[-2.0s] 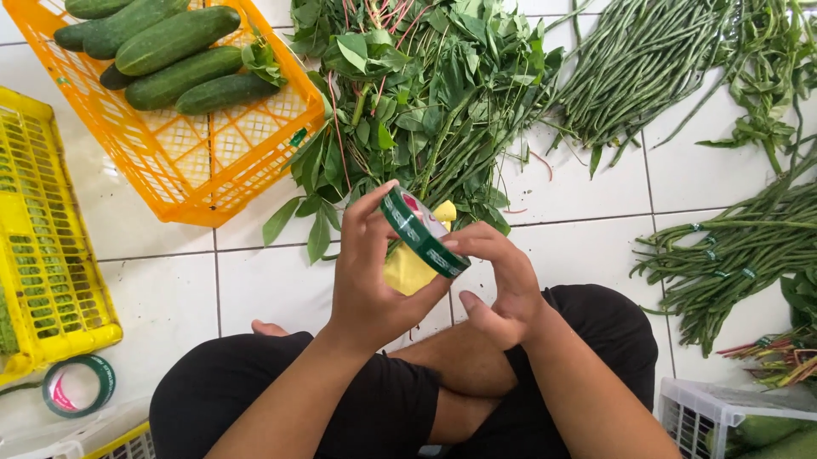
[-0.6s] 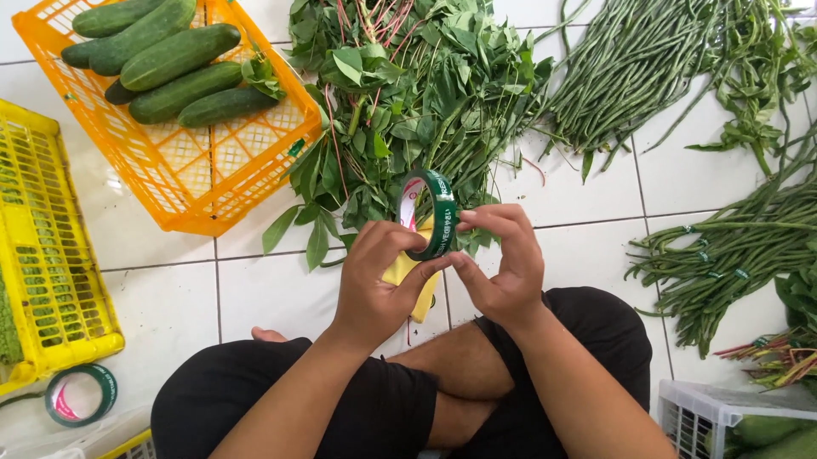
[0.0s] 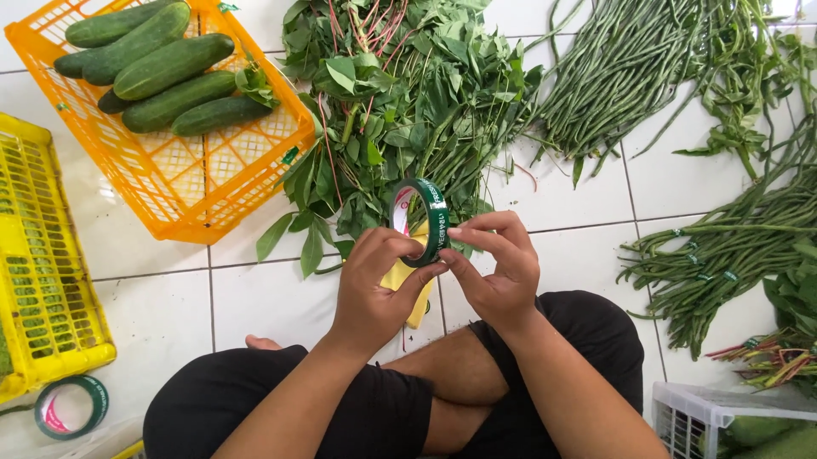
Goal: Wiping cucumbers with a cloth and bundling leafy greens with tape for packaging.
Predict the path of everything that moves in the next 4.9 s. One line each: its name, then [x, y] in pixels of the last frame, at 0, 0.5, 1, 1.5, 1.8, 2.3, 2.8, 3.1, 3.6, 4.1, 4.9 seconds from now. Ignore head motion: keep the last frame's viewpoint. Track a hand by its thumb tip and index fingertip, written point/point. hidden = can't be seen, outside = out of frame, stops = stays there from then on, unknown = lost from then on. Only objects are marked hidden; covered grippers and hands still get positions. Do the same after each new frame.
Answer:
green tape roll: [420, 222] [420, 222] [418, 229] [424, 250] [421, 259] [420, 257] [424, 261] [422, 255] [417, 253] [404, 242] [412, 257]
left hand: [442, 268]/[427, 254] [446, 267]/[432, 254] [447, 272]/[432, 263] [450, 287]/[428, 270] [445, 280]/[423, 232] [443, 279]/[431, 237] [436, 265]/[426, 236] [433, 268]/[427, 237] [420, 264]/[426, 249] [405, 245]/[405, 236] [400, 245]/[404, 242]
right hand: [442, 249]/[450, 231] [451, 237]/[454, 232] [461, 233]/[458, 241] [452, 252]/[454, 260] [439, 249]/[441, 255] [443, 234]/[457, 220] [440, 238]/[463, 257] [434, 245]/[457, 266] [427, 250]/[435, 253] [399, 269]/[405, 215] [409, 256]/[396, 230]

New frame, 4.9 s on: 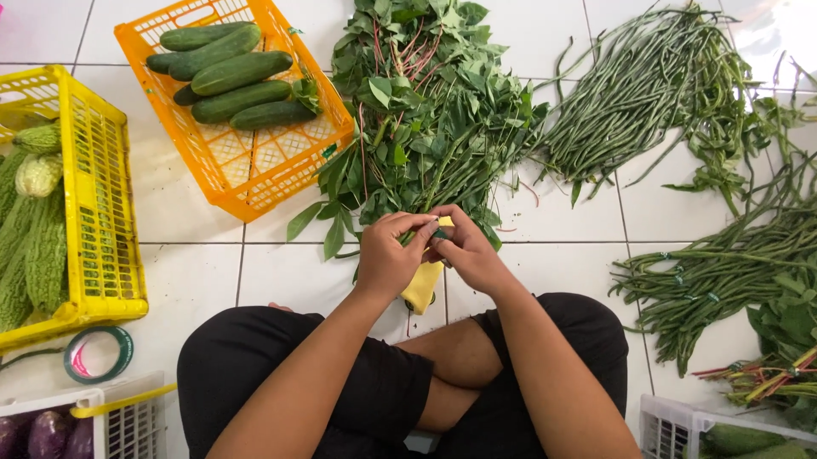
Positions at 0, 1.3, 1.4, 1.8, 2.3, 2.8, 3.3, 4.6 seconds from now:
green tape roll: [438, 238] [452, 241] [450, 242] [446, 245] [443, 247] [442, 250] [443, 254] [454, 270]
bunch of long beans: [454, 166] [454, 166] [454, 166] [454, 179] [454, 182] [459, 190] [467, 194] [472, 195]
left hand: [431, 224]/[435, 222] [406, 204]/[403, 196] [412, 226]/[398, 212] [410, 258]/[398, 239] [395, 234]/[395, 220] [429, 237]/[417, 217] [426, 244]/[427, 225] [431, 246]/[444, 223]
right hand: [434, 240]/[425, 217] [454, 226]/[447, 228] [453, 226]/[446, 228] [444, 231]/[439, 238] [440, 236]/[437, 244] [438, 236]/[434, 243] [438, 234]/[434, 241] [443, 230]/[441, 244]

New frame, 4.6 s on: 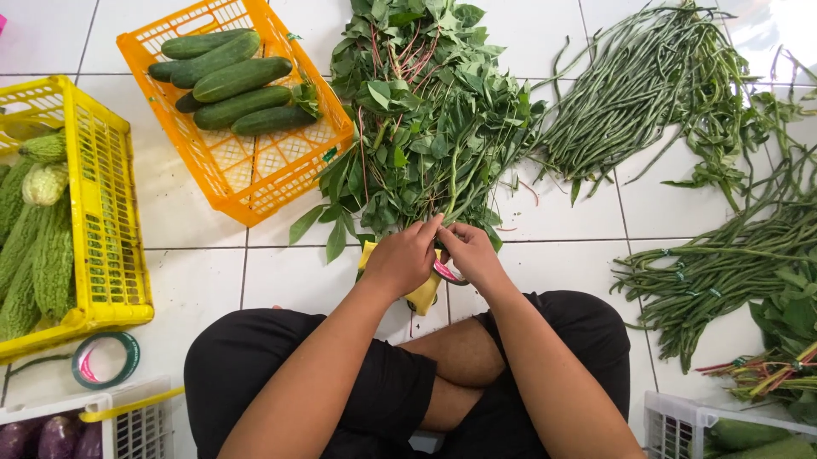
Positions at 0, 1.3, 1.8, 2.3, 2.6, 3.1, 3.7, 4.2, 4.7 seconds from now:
green tape roll: [451, 269] [440, 257] [429, 245] [424, 226] [424, 226] [424, 224] [419, 229] [422, 222] [427, 231]
bunch of long beans: [458, 191] [460, 175] [454, 173] [443, 175] [443, 181] [446, 180] [440, 185] [443, 172] [450, 176]
left hand: [428, 245]/[439, 222] [420, 234]/[412, 221] [423, 207]/[418, 213] [415, 203]/[419, 205] [414, 211]/[420, 207] [407, 207]/[417, 205] [407, 205]/[411, 208] [412, 201]/[413, 210] [417, 202]/[416, 218]
right hand: [439, 229]/[438, 243] [439, 234]/[434, 230] [430, 230]/[419, 242] [429, 228]/[422, 239] [428, 228]/[421, 233] [428, 226]/[422, 231] [424, 231]/[416, 233] [424, 224]/[419, 229] [435, 219]/[429, 236]

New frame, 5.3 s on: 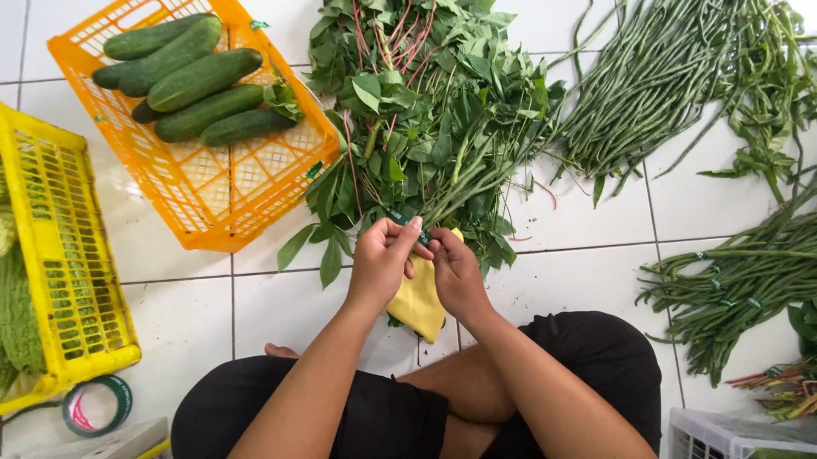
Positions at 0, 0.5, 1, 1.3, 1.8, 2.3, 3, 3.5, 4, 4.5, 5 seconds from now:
green tape roll: [411, 228] [392, 217] [443, 244] [446, 243] [458, 230] [444, 237] [444, 240] [455, 234] [440, 235] [402, 251] [398, 280]
bunch of long beans: [454, 191] [450, 206] [481, 201] [483, 197] [493, 182] [485, 192] [464, 195] [459, 186] [436, 173] [425, 188] [439, 212]
yellow cloth: [420, 293] [420, 293] [420, 293] [420, 293] [420, 293] [420, 293] [420, 293] [420, 293] [420, 293] [416, 296] [483, 244]
left hand: [418, 223]/[413, 243] [426, 239]/[414, 249] [450, 288]/[440, 275] [454, 286]/[434, 274] [461, 284]/[437, 276] [447, 276]/[426, 268] [413, 242]/[411, 248] [422, 245]/[418, 234] [400, 218]/[408, 211] [400, 227]/[384, 219] [396, 239]/[381, 223]
right hand: [437, 243]/[420, 246] [447, 240]/[446, 249] [442, 241]/[442, 243] [451, 231]/[452, 241] [456, 230]/[462, 238] [445, 233]/[452, 234] [452, 236]/[457, 242] [470, 232]/[458, 220] [446, 249]/[447, 242] [416, 289]/[421, 242] [510, 248]/[519, 244]

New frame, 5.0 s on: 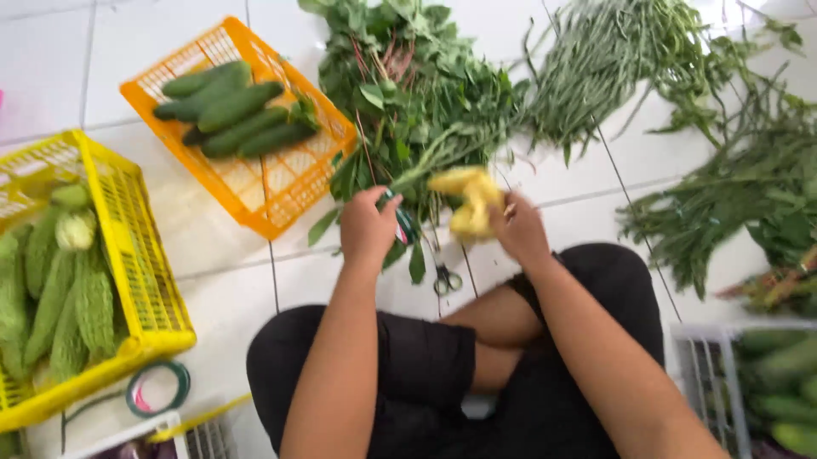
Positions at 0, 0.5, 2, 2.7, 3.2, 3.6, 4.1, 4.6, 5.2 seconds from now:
green tape roll: [402, 224] [409, 243] [401, 228] [417, 232] [418, 223] [421, 220] [430, 219] [429, 244] [429, 248]
bunch of long beans: [428, 162] [432, 185] [413, 172] [434, 178] [432, 168] [434, 162] [437, 169] [449, 197] [456, 202]
yellow cloth: [468, 200] [508, 196] stops
scissors with dark handles: [442, 269] [442, 269] [458, 238] [472, 213] [431, 233] [431, 229] [452, 219] [462, 218] [464, 214]
left hand: [396, 187]/[382, 180] [405, 222]/[392, 211] [391, 201]/[383, 192] [406, 204]/[400, 196] [411, 190]/[400, 190] [413, 187]/[405, 189] [414, 196]/[409, 198] [429, 216]/[425, 215] [434, 221]/[429, 214]
right hand: [490, 194]/[498, 193] [462, 274]/[468, 270] [478, 253]/[475, 239] [479, 240]/[472, 207] [417, 249]/[424, 230] [421, 249]/[430, 231] [447, 245]/[448, 217] [476, 236]/[467, 218] [478, 230]/[465, 211]

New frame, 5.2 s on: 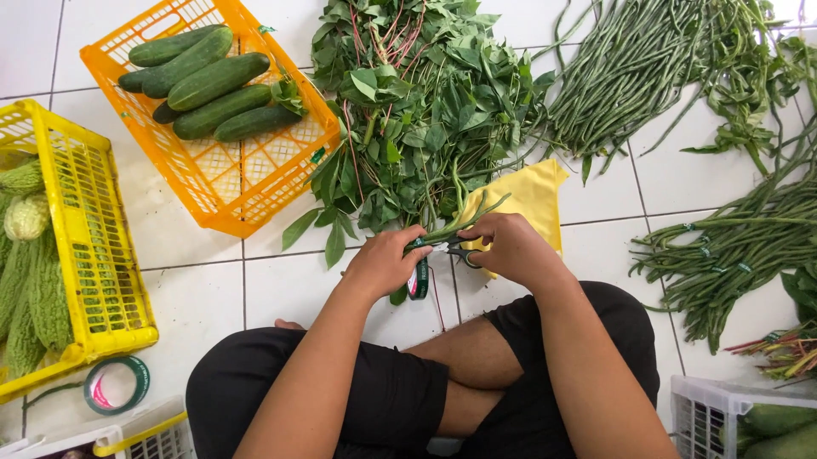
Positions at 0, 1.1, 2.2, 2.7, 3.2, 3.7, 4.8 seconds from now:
green tape roll: [417, 277] [413, 245] [413, 266] [416, 279] [427, 294] [427, 294] [470, 292]
bunch of long beans: [453, 228] [413, 179] [406, 177] [403, 174] [458, 188] [731, 217] outside
scissors with dark handles: [458, 251] [450, 282] stops
left hand: [425, 250]/[422, 237] [410, 203]/[400, 204] [391, 207]/[376, 199] [393, 202]/[394, 209] [442, 230]/[437, 224] [505, 353]/[507, 302] [499, 304]/[500, 290]
right hand: [476, 262]/[464, 236] [421, 252]/[430, 225] [424, 265]/[431, 217] [429, 265]/[429, 230] [474, 217]/[441, 218] [692, 221]/[692, 218] [806, 240]/outside

